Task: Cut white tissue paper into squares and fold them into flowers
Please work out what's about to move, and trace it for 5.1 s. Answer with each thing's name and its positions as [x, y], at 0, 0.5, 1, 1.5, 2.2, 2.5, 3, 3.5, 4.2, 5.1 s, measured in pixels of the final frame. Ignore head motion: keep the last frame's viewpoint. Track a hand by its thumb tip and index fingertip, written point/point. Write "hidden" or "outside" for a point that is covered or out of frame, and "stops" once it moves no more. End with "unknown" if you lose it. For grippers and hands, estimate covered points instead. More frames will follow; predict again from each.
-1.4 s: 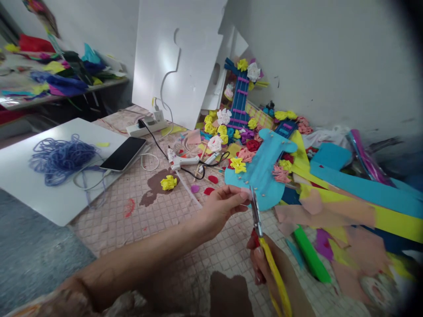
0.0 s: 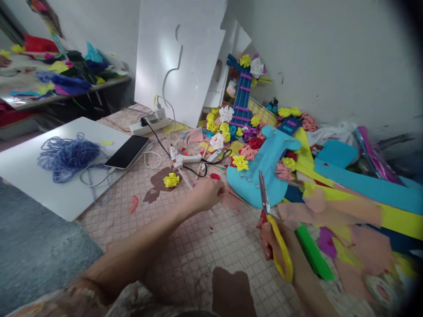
scissors with yellow and red handles: [269, 218] [269, 225] [276, 223] [284, 221] [288, 221] [291, 222] [286, 222] stops
small pale pink tissue paper piece: [223, 188] [222, 183] [234, 190] [259, 225] [261, 229] [264, 228] [261, 228] stops
left hand: [222, 194]/[224, 197] [225, 190]/[222, 190] [235, 192]/[235, 191] [262, 229]/[259, 215] [252, 228]/[264, 232] [260, 229]/[262, 230] [266, 234]/[256, 227] [266, 237]/[253, 223] [264, 233]/[259, 227] [264, 231]/[256, 220]

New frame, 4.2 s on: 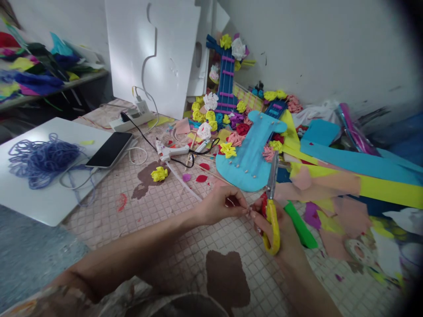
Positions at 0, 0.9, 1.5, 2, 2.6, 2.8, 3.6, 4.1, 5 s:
left hand: [250, 213]/[245, 209] [250, 212]/[244, 203] [247, 213]/[248, 197] [254, 220]/[247, 206] [255, 213]/[245, 215] [254, 213]/[245, 214] [258, 215]/[247, 219] [257, 225]/[249, 225] [251, 206]/[241, 208]

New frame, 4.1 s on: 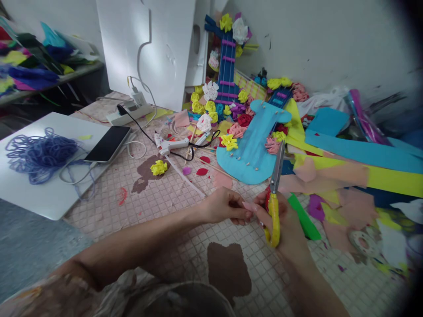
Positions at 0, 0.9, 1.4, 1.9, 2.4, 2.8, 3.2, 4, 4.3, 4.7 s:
scissors with yellow and red handles: [273, 195] [271, 194] [264, 198] [257, 202] [251, 206] [250, 205] [250, 205] [254, 205] [277, 193] [278, 194]
small pale pink tissue paper piece: [248, 207] [247, 198] [238, 175] [235, 164] [235, 165] [234, 165] [234, 164] [234, 171] [246, 201] [246, 208]
left hand: [259, 217]/[250, 217] [253, 199]/[242, 201] [240, 172]/[235, 178] [237, 160]/[232, 168] [236, 162]/[232, 169] [236, 162]/[233, 170] [237, 161]/[232, 169] [239, 168]/[233, 175] [253, 200]/[243, 205] [252, 210]/[244, 213]

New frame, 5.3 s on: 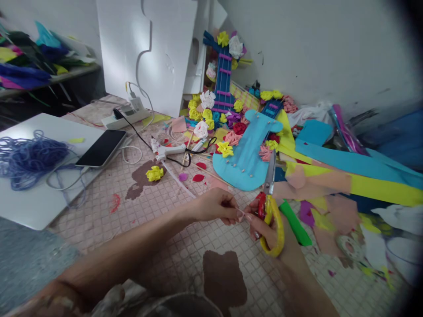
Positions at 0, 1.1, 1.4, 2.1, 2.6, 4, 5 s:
left hand: [247, 218]/[240, 219] [251, 217]/[242, 208] [244, 211]/[240, 201] [249, 214]/[246, 212] [251, 213]/[246, 210] [250, 212]/[244, 208] [247, 214]/[242, 199]

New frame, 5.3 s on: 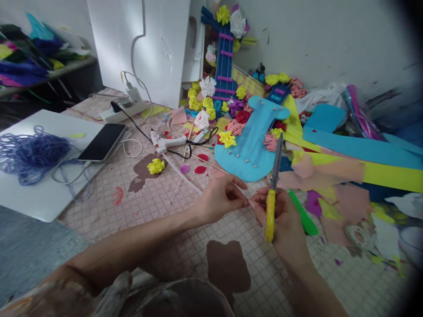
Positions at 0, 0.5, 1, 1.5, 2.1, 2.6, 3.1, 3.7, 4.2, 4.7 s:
scissors with yellow and red handles: [272, 190] [271, 190] [273, 187] [274, 188] [281, 188] [276, 187] [275, 188] [275, 190] [272, 187] [268, 187]
left hand: [251, 206]/[246, 192] [252, 207]/[247, 193] [255, 209]/[247, 208] [255, 216]/[247, 212] [254, 199]/[245, 203] [254, 201]/[244, 204] [252, 202]/[245, 205] [254, 204]/[247, 197] [250, 199]/[246, 193] [250, 192]/[245, 190]
right hand: [249, 203]/[260, 194] [249, 203]/[258, 194] [252, 201]/[259, 194] [252, 201]/[258, 195] [258, 197]/[262, 195] [253, 202]/[259, 194] [252, 203]/[259, 196] [251, 202]/[259, 195] [257, 196]/[258, 196] [252, 200]/[256, 195]

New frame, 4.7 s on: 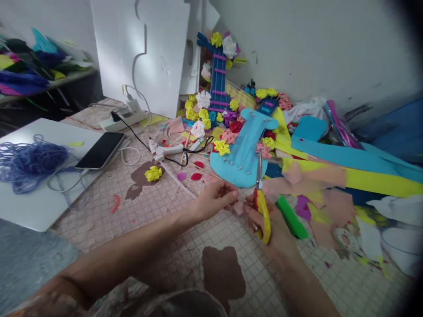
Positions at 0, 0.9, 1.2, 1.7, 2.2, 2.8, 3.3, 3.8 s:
scissors with yellow and red handles: [260, 193] [263, 193] [265, 194] [265, 194] [264, 204] [248, 209] stops
small pale pink tissue paper piece: [239, 207] [240, 207] [242, 205] [242, 203] [232, 184] [226, 175] stops
left hand: [243, 198]/[239, 196] [244, 197]/[238, 207] [249, 207]/[239, 208] [248, 204]/[238, 206] [238, 183]/[228, 186] [230, 173]/[220, 177] stops
right hand: [245, 206]/[249, 201] [246, 204]/[250, 200] [248, 204]/[251, 200] [248, 204]/[251, 200] [263, 206]/[248, 212] [239, 218]/[240, 216] stops

